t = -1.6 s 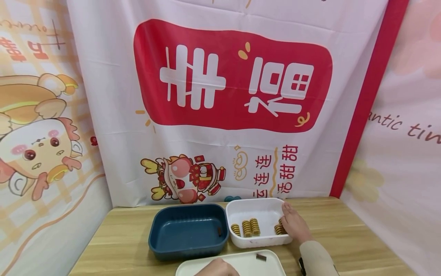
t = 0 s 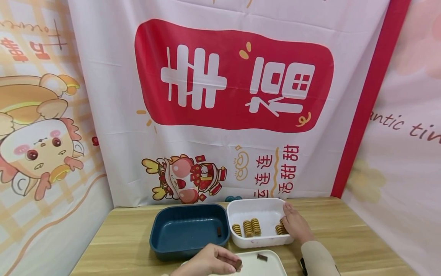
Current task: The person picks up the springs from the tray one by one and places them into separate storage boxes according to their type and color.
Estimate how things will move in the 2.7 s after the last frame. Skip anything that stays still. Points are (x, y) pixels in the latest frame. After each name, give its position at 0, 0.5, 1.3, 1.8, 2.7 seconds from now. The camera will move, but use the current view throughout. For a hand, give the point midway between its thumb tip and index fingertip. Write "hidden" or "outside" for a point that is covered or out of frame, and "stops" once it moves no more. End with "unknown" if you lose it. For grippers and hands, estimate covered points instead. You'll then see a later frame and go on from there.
small brown spring: (238, 264) (235, 258) (211, 237) (206, 232) hidden
left hand: (234, 262) (232, 255) (210, 238) (204, 236) (196, 236)

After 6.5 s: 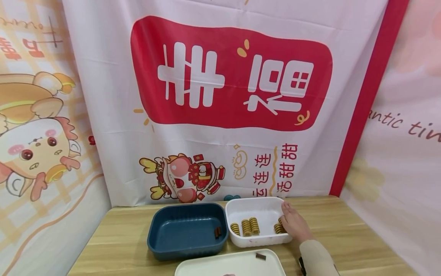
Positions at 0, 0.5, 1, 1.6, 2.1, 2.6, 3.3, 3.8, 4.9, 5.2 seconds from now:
small brown spring: hidden hidden hidden hidden hidden (239, 271) (220, 239) (194, 229) hidden hidden

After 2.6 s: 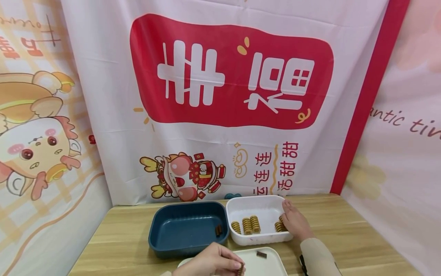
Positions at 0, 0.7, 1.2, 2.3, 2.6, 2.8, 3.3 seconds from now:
small brown spring: (240, 270) (221, 237) (195, 228) hidden hidden hidden hidden
left hand: (238, 261) (217, 232) (195, 223) (173, 231) (172, 231) (172, 232) (179, 230)

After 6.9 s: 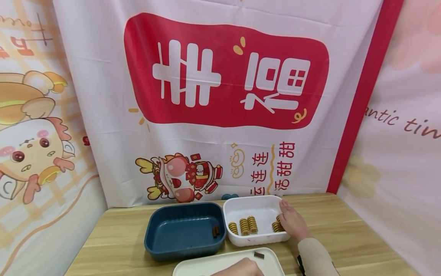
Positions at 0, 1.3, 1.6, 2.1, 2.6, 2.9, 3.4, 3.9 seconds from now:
small brown spring: hidden hidden (253, 270) (226, 241) (200, 231) (191, 232) (188, 237) (188, 239)
left hand: outside (256, 273) (250, 265) (225, 243) (203, 233) (193, 234) (188, 239) (187, 239)

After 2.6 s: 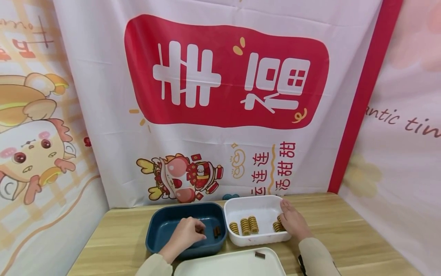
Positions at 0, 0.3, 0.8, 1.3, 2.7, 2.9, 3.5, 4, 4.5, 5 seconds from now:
small brown spring: (201, 232) (192, 232) (189, 237) (189, 239) stops
left hand: (203, 233) (194, 235) (189, 239) (188, 239) (199, 231) (207, 229) (236, 249) (259, 261) stops

